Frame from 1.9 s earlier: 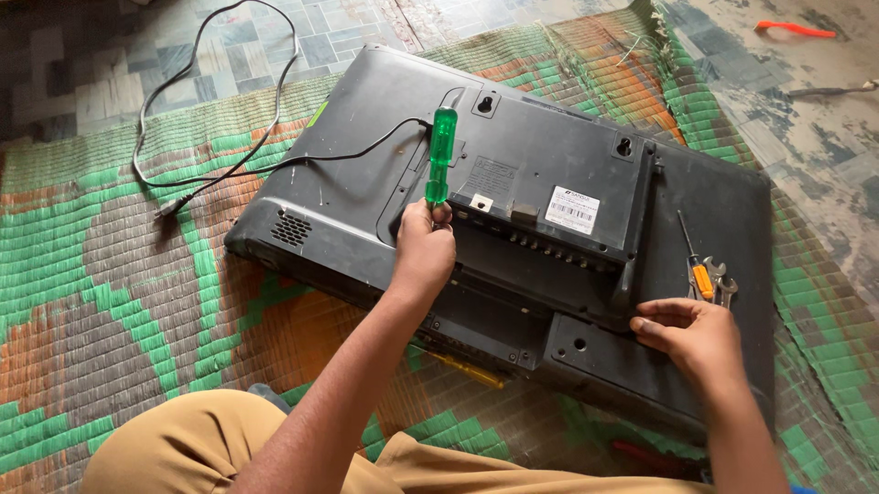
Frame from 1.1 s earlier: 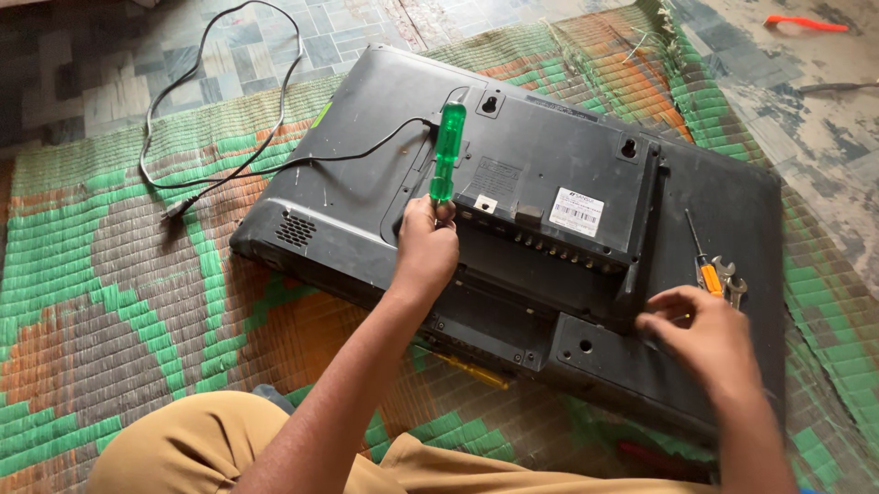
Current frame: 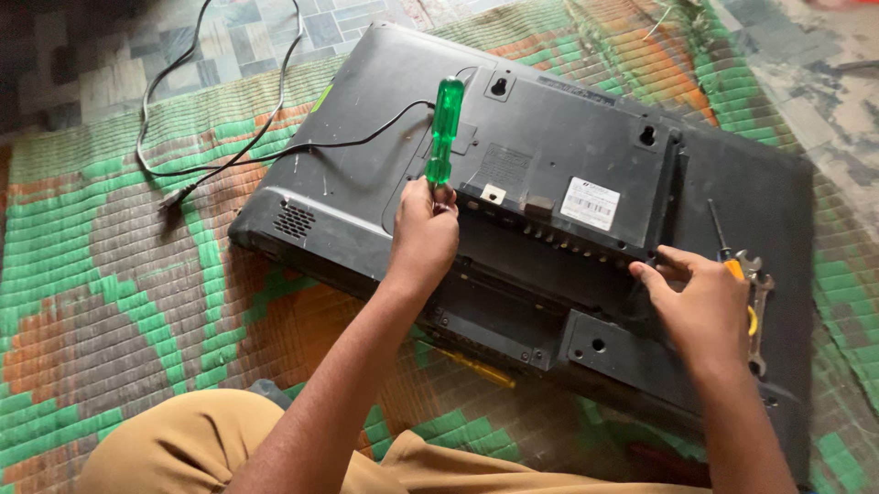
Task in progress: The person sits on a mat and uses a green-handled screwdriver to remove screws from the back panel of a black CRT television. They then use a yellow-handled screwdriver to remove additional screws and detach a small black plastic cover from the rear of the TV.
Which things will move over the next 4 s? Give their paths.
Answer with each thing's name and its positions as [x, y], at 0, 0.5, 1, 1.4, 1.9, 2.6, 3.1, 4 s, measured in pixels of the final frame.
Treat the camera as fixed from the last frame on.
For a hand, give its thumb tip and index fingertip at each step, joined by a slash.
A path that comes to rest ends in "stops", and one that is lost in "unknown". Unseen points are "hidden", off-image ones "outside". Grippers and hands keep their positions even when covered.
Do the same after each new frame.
green-handled screwdriver: [441, 145] [500, 211] [509, 253] [499, 242] [499, 241] [505, 244] [441, 196] [441, 204]
left hand: [444, 203]/[446, 202] [464, 249]/[469, 247] [470, 268]/[469, 265] [467, 262]/[464, 266] [465, 261]/[465, 262] [473, 266]/[471, 268] [406, 218]/[414, 215] [405, 226]/[415, 214]
right hand: [637, 271]/[666, 252] [635, 263]/[654, 249] [634, 260]/[653, 235] [542, 279]/[536, 273] [538, 288]/[529, 270] [542, 278]/[538, 275] [651, 274]/[652, 247] [649, 267]/[650, 250]

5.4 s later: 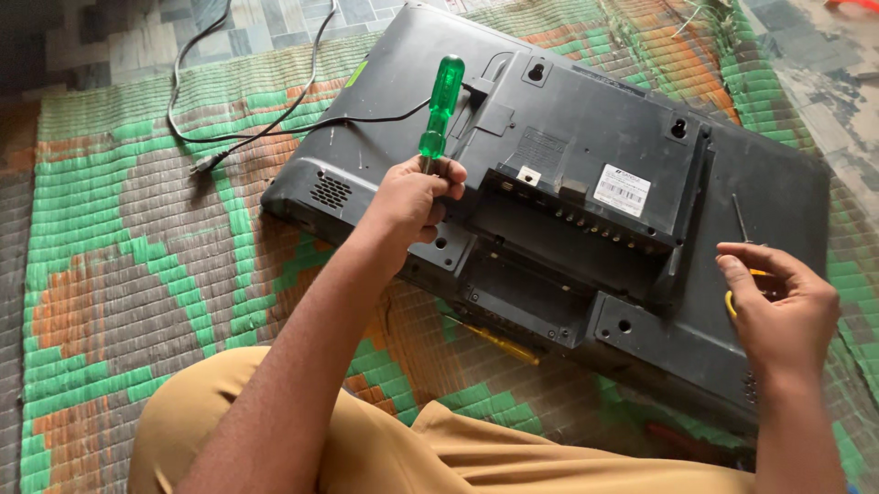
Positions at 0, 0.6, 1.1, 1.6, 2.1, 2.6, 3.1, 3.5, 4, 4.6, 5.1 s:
green-handled screwdriver: [437, 123] [445, 125] [458, 136] [478, 158] [504, 186] [449, 135] [456, 145] [426, 127] [440, 134] [446, 133] [447, 136]
left hand: [448, 186]/[460, 176] [453, 189]/[468, 178] [452, 191]/[472, 186] [465, 220]/[490, 211] [495, 235]/[521, 235] [444, 198]/[473, 186] [430, 210]/[468, 193] [434, 189]/[463, 172] [432, 205]/[472, 181] stops
right hand: [725, 256]/[725, 248] [662, 274]/[667, 255] [664, 262]/[681, 277] [672, 255]/[692, 270] [675, 252]/[697, 277] [671, 256]/[693, 273] [670, 256]/[692, 272] [671, 256]/[694, 273] [667, 262]/[686, 277] [722, 245]/[724, 266] [666, 251]/[656, 238]

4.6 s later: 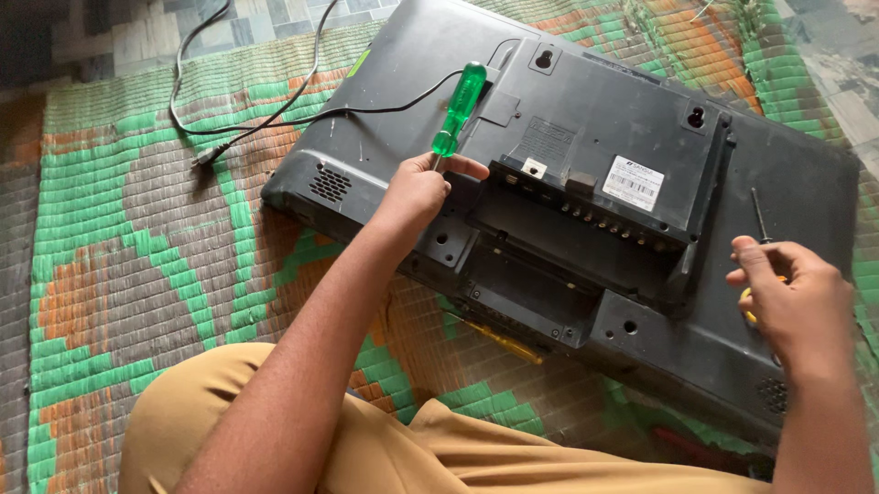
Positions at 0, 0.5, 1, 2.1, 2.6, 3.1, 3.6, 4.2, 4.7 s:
green-handled screwdriver: [453, 123] [454, 126] [458, 131] [582, 285] [589, 251] [596, 251] [593, 240] [654, 277] [867, 279]
left hand: [440, 195]/[479, 174] [436, 195]/[473, 175] [430, 200]/[474, 179] [541, 288]/[533, 294] [541, 275]/[550, 279] [534, 280]/[541, 294] [539, 274]/[545, 290] [584, 307]/[590, 316] [550, 272]/[555, 254]
right hand: [740, 240]/[742, 262] [682, 246]/[672, 232] [597, 238]/[599, 226] [758, 227]/[776, 220] [707, 307]/[703, 291] [705, 307]/[707, 287] [709, 307]/[704, 285] [700, 290]/[688, 240] [878, 246]/outside

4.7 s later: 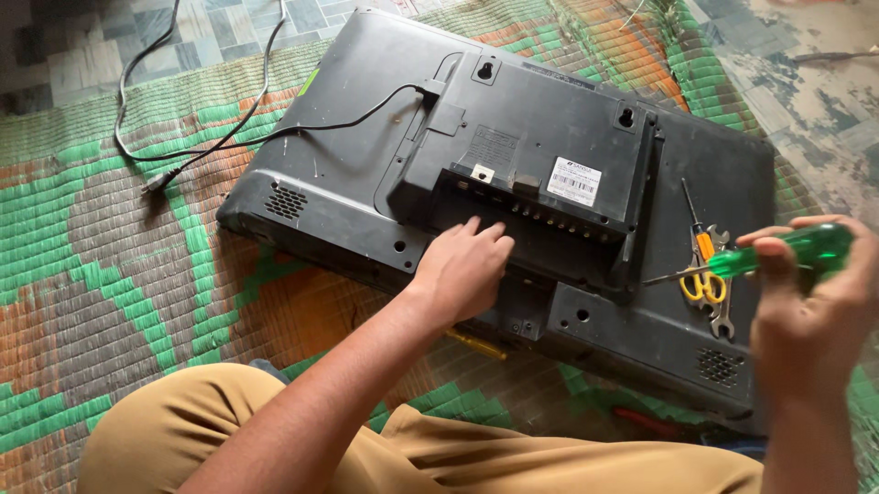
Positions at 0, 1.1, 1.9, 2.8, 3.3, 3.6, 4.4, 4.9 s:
green-handled screwdriver: [755, 258] [718, 258] [716, 257] [701, 248] [702, 248] [688, 252] [690, 240] [699, 239]
right hand: [760, 229]/[800, 231] [715, 239]/[757, 229] [712, 239]/[750, 227] [715, 245]/[728, 244] [723, 236]/[712, 224] [689, 244]/[715, 238] [704, 235]/[718, 219] [719, 234]/[712, 207]

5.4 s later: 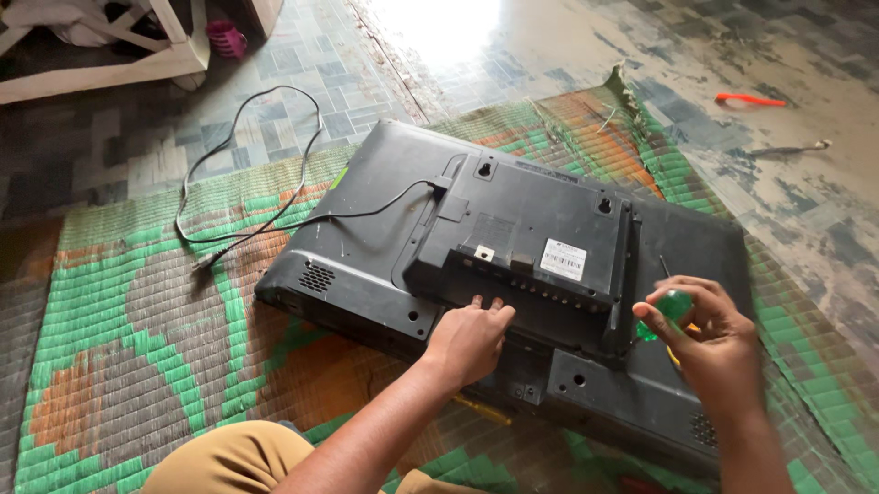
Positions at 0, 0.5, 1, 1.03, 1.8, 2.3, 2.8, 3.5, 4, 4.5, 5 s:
green-handled screwdriver: [657, 320] [658, 319] [679, 323] [679, 324] [665, 321] [658, 325] [670, 325] [663, 325] [653, 329] [680, 336] [674, 330]
right hand: [646, 310]/[654, 299] [661, 321]/[662, 300] [670, 314]/[679, 309] [673, 312]/[679, 307] [667, 311]/[686, 302] [666, 326]/[664, 298] [659, 317]/[684, 304] [709, 311]/[667, 300] [676, 325]/[652, 304] [685, 322]/[699, 306] [702, 322]/[685, 307]

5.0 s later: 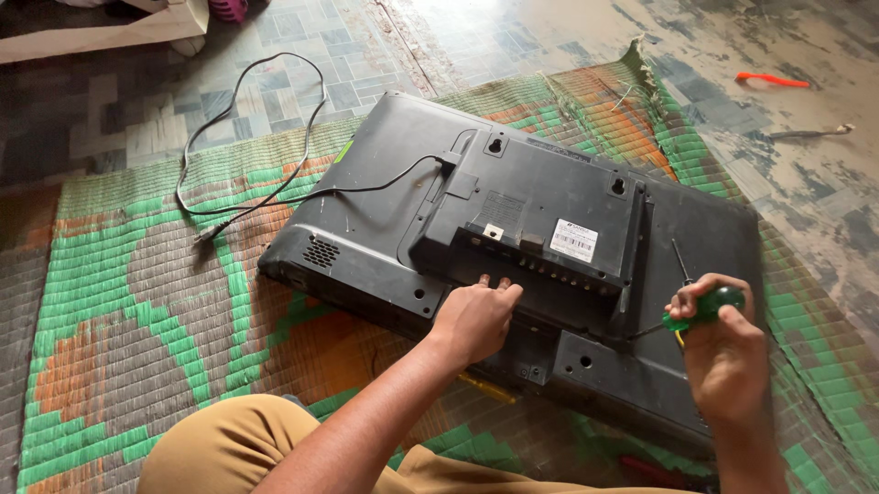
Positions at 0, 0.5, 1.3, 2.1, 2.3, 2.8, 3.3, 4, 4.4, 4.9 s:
green-handled screwdriver: [691, 314] [675, 307] [683, 310] [699, 305] [693, 299] [645, 308] [583, 318] [601, 322] [624, 302] [622, 294]
left hand: [499, 308]/[503, 300] [500, 311]/[503, 301] [502, 309]/[505, 299] [501, 307]/[504, 297] [502, 304]/[504, 298] [469, 264]/[464, 260] [456, 266]/[443, 232] [442, 263]/[436, 230] [441, 261]/[426, 215] [442, 264]/[426, 222]
right hand: [720, 306]/[703, 291] [694, 306]/[673, 284] [691, 307]/[688, 287] [709, 296]/[719, 287] [706, 300]/[734, 287] [655, 318]/[670, 288] [540, 332]/[559, 295] [575, 328]/[581, 275] [621, 299]/[602, 260] [615, 301]/[594, 256]

